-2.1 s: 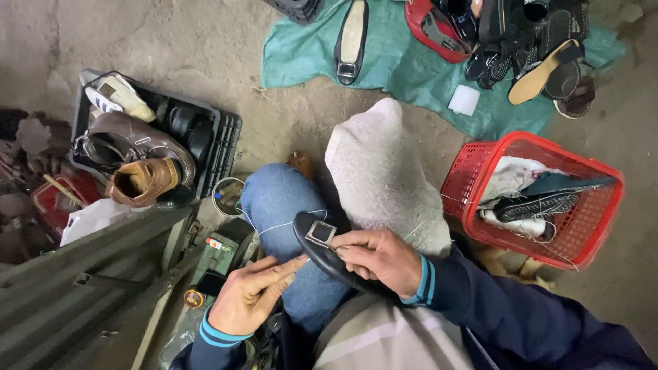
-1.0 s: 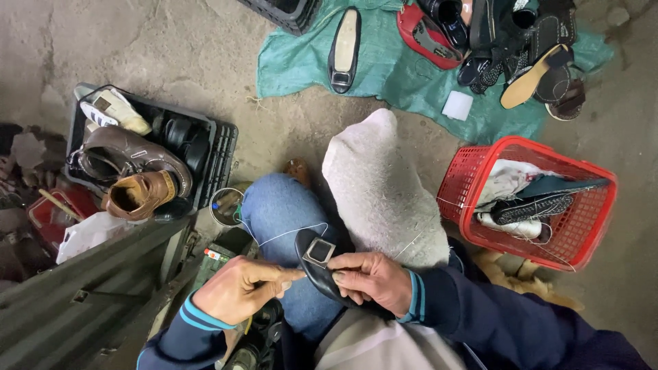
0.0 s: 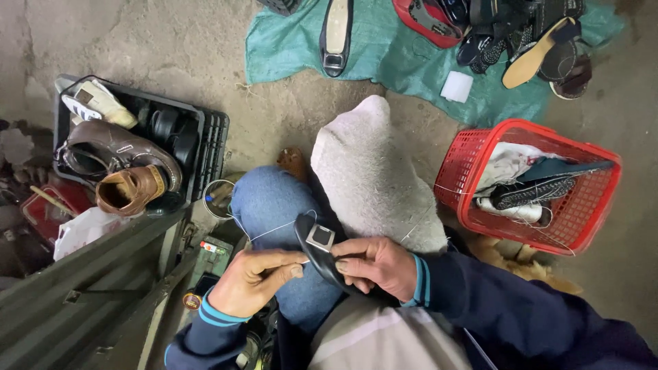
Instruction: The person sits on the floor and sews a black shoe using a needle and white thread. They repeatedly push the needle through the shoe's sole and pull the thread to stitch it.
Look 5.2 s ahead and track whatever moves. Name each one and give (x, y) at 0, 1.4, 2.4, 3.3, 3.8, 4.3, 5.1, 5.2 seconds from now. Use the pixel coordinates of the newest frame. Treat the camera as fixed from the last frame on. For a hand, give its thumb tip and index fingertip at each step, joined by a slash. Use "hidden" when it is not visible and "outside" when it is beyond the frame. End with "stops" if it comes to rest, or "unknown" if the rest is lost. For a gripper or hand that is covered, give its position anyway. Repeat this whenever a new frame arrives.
black flat shoe with square buckle: (333, 263) (351, 255) (347, 254) (359, 262) (359, 262) (351, 254) (360, 255) (360, 255)
stitching needle (awl): (303, 262) (291, 267) (287, 248) (260, 267) (298, 263) (306, 276) (265, 280) (295, 275)
white thread: (276, 229) (281, 226) (290, 235) (287, 243) (301, 239) (295, 235) (294, 230) (306, 228)
left hand: (299, 271)/(309, 260) (292, 277)/(283, 277) (272, 251)/(260, 282) (261, 257)/(248, 291) (303, 249)/(288, 268) (322, 271)/(323, 273) (266, 264)/(257, 248) (293, 255)/(280, 231)
right hand: (340, 265)/(324, 257) (389, 263)/(376, 260) (340, 275)/(341, 240) (390, 255)/(382, 236) (461, 234)/(483, 242) (354, 290)/(371, 253) (409, 233)/(421, 249) (448, 225)/(458, 240)

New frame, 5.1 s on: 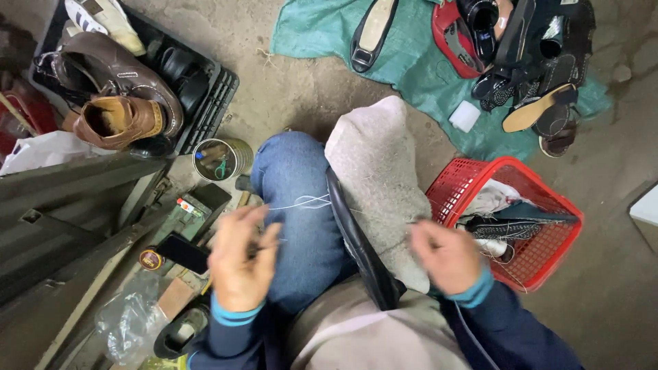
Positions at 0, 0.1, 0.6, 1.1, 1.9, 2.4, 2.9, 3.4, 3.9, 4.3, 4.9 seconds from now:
black flat shoe with square buckle: (360, 245) (360, 245) (360, 245) (360, 245) (389, 252) (399, 244) (389, 242) (388, 242) (389, 242) (390, 241) (353, 242)
stitching needle (awl): (267, 245) (302, 246) (315, 239) (328, 240) (349, 229) (388, 230) (374, 224) (401, 224) (398, 223) (391, 225) (329, 232)
white thread: (306, 202) (317, 205) (326, 208) (334, 220) (286, 228) stops
left hand: (271, 230)/(266, 211) (303, 226)/(298, 198) (306, 236)/(323, 212) (310, 236)/(332, 209) (345, 247)/(351, 223) (371, 257)/(381, 230) (351, 258)/(362, 231) (374, 250)/(391, 228) (371, 250)/(388, 227) (359, 252)/(382, 228) (294, 262)/(323, 231)
right hand: (411, 233)/(417, 251) (444, 235)/(449, 251) (420, 226)/(409, 215) (407, 250)/(426, 265) (410, 265)/(421, 276) (420, 253)/(402, 229) (424, 233)/(410, 225) (424, 235)/(410, 228) (424, 237)/(413, 231) (419, 245)/(406, 234) (357, 267)/(349, 233)

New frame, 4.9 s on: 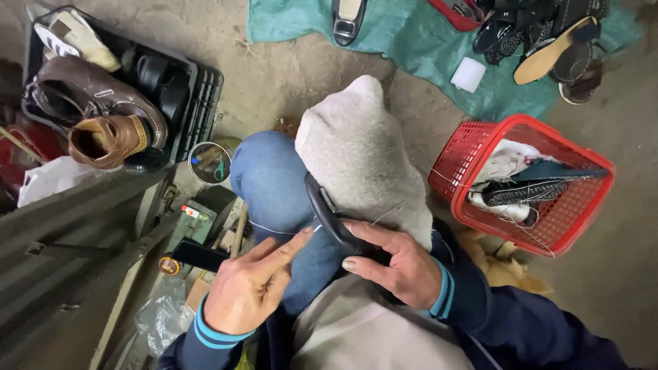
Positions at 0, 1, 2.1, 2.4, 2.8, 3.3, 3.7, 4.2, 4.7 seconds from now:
black flat shoe with square buckle: (344, 234) (344, 225) (339, 228) (338, 238) (341, 252) (345, 250) (345, 252) (343, 247) (343, 247)
stitching needle (awl): (315, 229) (324, 214) (316, 216) (301, 224) (293, 238) (302, 235) (303, 238) (303, 232) (309, 223)
white thread: (278, 231) (278, 231) (278, 231) (278, 231) (348, 226) (351, 231) (342, 223) (336, 216) (334, 222)
left hand: (282, 264)/(307, 230) (289, 246)/(322, 212) (293, 225)/(318, 212) (281, 239)/(301, 222) (280, 256)/(297, 236) (285, 255)/(302, 233) (285, 254)/(303, 235) (281, 245)/(303, 228) (287, 229)/(314, 225)
right hand: (346, 263)/(335, 227) (343, 249)/(343, 221) (337, 249)/(331, 218) (356, 251)/(349, 229) (404, 211)/(402, 204) (394, 267)/(390, 271) (344, 235)/(326, 232) (334, 232)/(318, 224) (331, 236)/(326, 223)

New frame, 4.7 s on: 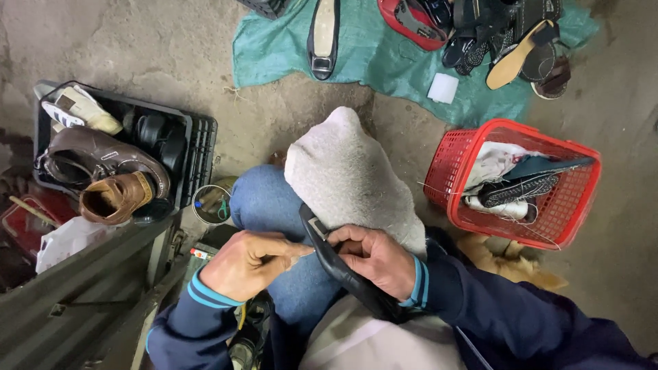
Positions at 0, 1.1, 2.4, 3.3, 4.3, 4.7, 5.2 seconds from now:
black flat shoe with square buckle: (344, 269) (349, 266) (342, 252) (357, 254) (365, 261) stops
stitching needle (awl): (308, 251) (305, 248) (295, 258) (319, 250) (288, 285) (304, 281) (321, 275)
white thread: (337, 245) hidden (308, 240) (309, 226) (312, 243) (318, 240) (325, 242)
left hand: (289, 259)/(314, 252) (311, 251)/(285, 266) (298, 269)/(286, 290) (319, 240)/(316, 238) (292, 267)/(282, 244) (308, 262)/(316, 250) (306, 275)/(321, 244)
right hand: (331, 260)/(325, 249) (345, 245)/(332, 245) (332, 270)/(321, 227) (345, 266)/(348, 258) (470, 258)/(470, 279) (397, 245)/(388, 243) (410, 260)/(439, 271)

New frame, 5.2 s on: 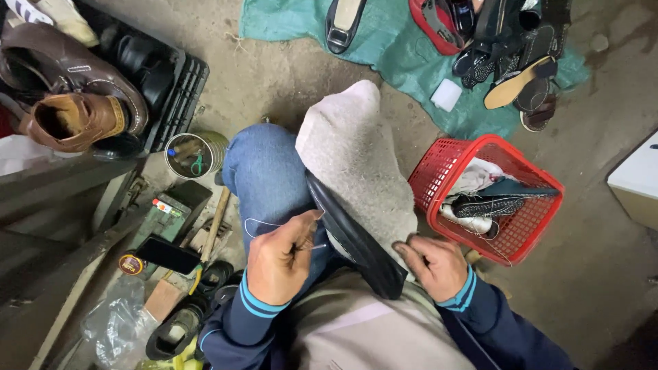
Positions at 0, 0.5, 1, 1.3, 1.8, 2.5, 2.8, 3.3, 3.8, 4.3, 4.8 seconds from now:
black flat shoe with square buckle: (356, 239) (356, 239) (348, 236) (344, 249) (371, 231) (365, 227) (367, 227) (367, 227) (353, 235) (342, 238) (334, 236)
stitching needle (awl): (313, 247) (315, 238) (265, 234) (272, 252) (329, 202) (324, 217) (345, 212) (344, 211) (318, 222) (318, 219) (315, 217)
white thread: (317, 216) (322, 216) (289, 208) (278, 208) stops
left hand: (295, 244)/(319, 215) (303, 227)/(319, 209) (272, 247)/(272, 227) (280, 258)/(275, 228) (326, 242)/(323, 208) (305, 250)/(311, 218) (317, 242)/(333, 216) (314, 239)/(332, 215) (282, 255)/(307, 226) (282, 240)/(316, 216) (272, 245)/(317, 215)
right hand: (399, 248)/(424, 263) (404, 250)/(423, 263) (364, 262)/(377, 254) (356, 282)/(360, 262) (411, 238)/(373, 208) (404, 237)/(373, 206) (405, 238)/(372, 208) (404, 240)/(373, 209) (365, 259)/(345, 230) (346, 265)/(337, 226) (346, 260)/(331, 223)

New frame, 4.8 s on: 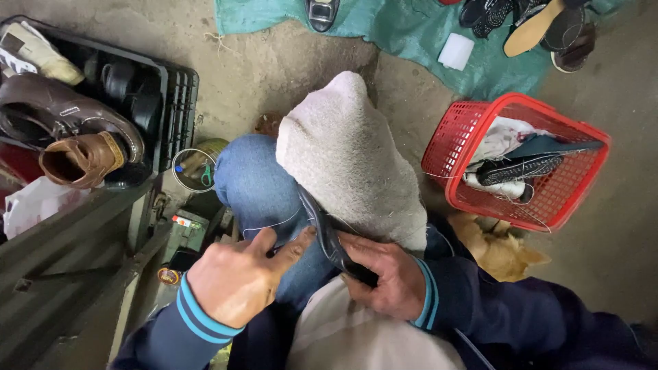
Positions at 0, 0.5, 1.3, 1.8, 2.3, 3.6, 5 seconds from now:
black flat shoe with square buckle: (333, 247) (331, 253) (332, 260) (330, 279) (345, 255) (341, 230) (331, 243)
stitching needle (awl): (311, 230) (304, 232) (285, 246) (286, 245) (290, 242) (294, 240) (292, 268)
white thread: (272, 225) (272, 225) (272, 229) (273, 232) (290, 211) hidden (278, 215)
left hand: (271, 265)/(311, 230) (277, 249)/(305, 233) (277, 259)/(287, 242) (279, 256)/(288, 241) (282, 253)/(291, 238) (307, 249)/(281, 246) (301, 259)/(293, 257)
right hand: (346, 274)/(324, 239) (343, 278)/(318, 241) (425, 197)/(443, 196) (358, 284)/(356, 281) (340, 231)/(324, 217) (354, 223)/(336, 202) (319, 259)/(314, 202)

